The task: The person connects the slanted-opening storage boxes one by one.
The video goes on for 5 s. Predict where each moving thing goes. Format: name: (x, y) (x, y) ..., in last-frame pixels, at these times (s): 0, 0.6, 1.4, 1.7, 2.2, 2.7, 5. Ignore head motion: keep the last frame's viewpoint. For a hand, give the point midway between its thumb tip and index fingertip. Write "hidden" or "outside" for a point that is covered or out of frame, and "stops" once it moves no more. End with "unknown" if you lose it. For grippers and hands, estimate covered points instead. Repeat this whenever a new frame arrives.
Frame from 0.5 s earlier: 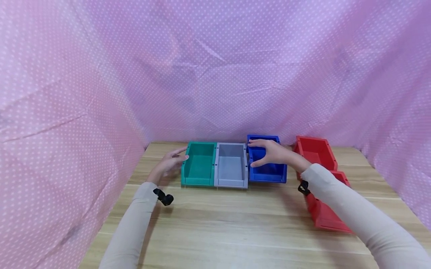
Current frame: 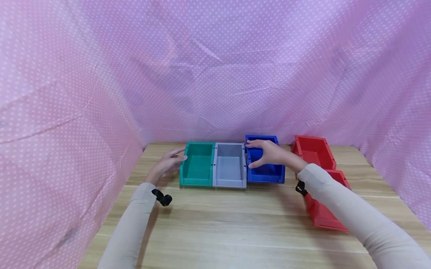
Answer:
right hand: (247, 157) (246, 163) (244, 166) (245, 165) (245, 165) (255, 160) (344, 180)

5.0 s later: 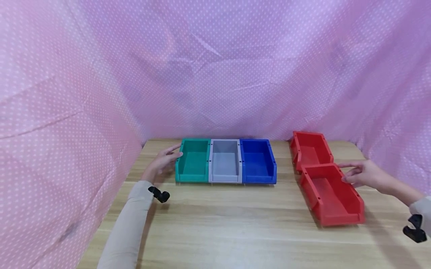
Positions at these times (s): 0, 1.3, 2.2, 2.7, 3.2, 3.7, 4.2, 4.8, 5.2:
green storage bin: (193, 161) (186, 161) (179, 163) stops
gray storage bin: (225, 161) (219, 162) (210, 163) stops
blue storage bin: (258, 161) (251, 163) (243, 164) stops
red storage bin: (331, 194) hidden (286, 153) (281, 153) (281, 154) stops
left hand: (179, 149) (171, 150) (163, 151) stops

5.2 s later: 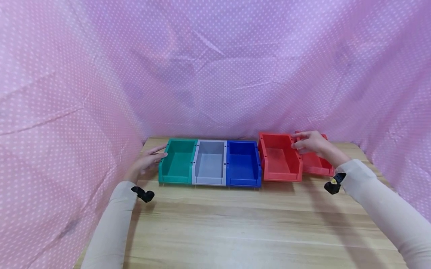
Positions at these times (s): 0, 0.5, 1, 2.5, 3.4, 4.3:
right hand: (292, 141) (293, 141) (278, 138) (263, 154) (261, 157) (259, 161)

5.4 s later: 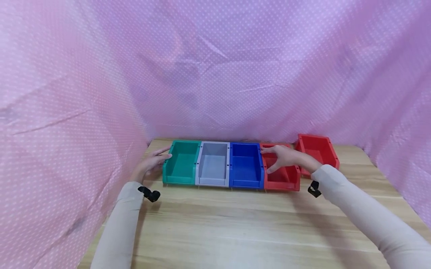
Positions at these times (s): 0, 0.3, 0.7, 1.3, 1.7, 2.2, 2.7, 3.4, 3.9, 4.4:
right hand: (262, 162) (270, 157) (299, 143) (336, 141) (335, 145) (335, 148) (333, 149) (337, 148) unknown

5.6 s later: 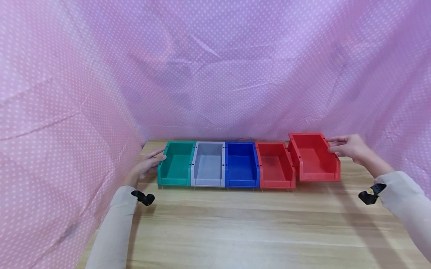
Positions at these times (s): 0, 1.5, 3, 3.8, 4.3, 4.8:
right hand: (330, 146) (327, 147) (320, 141) (298, 155) stops

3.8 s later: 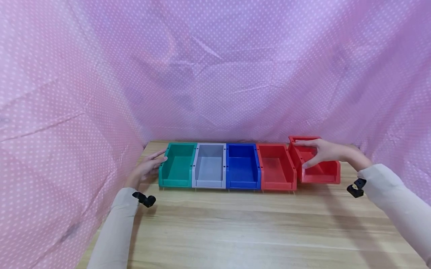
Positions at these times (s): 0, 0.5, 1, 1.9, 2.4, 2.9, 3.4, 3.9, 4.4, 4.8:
right hand: (299, 156) (298, 156) (297, 156) (296, 159) (294, 160) (294, 161) stops

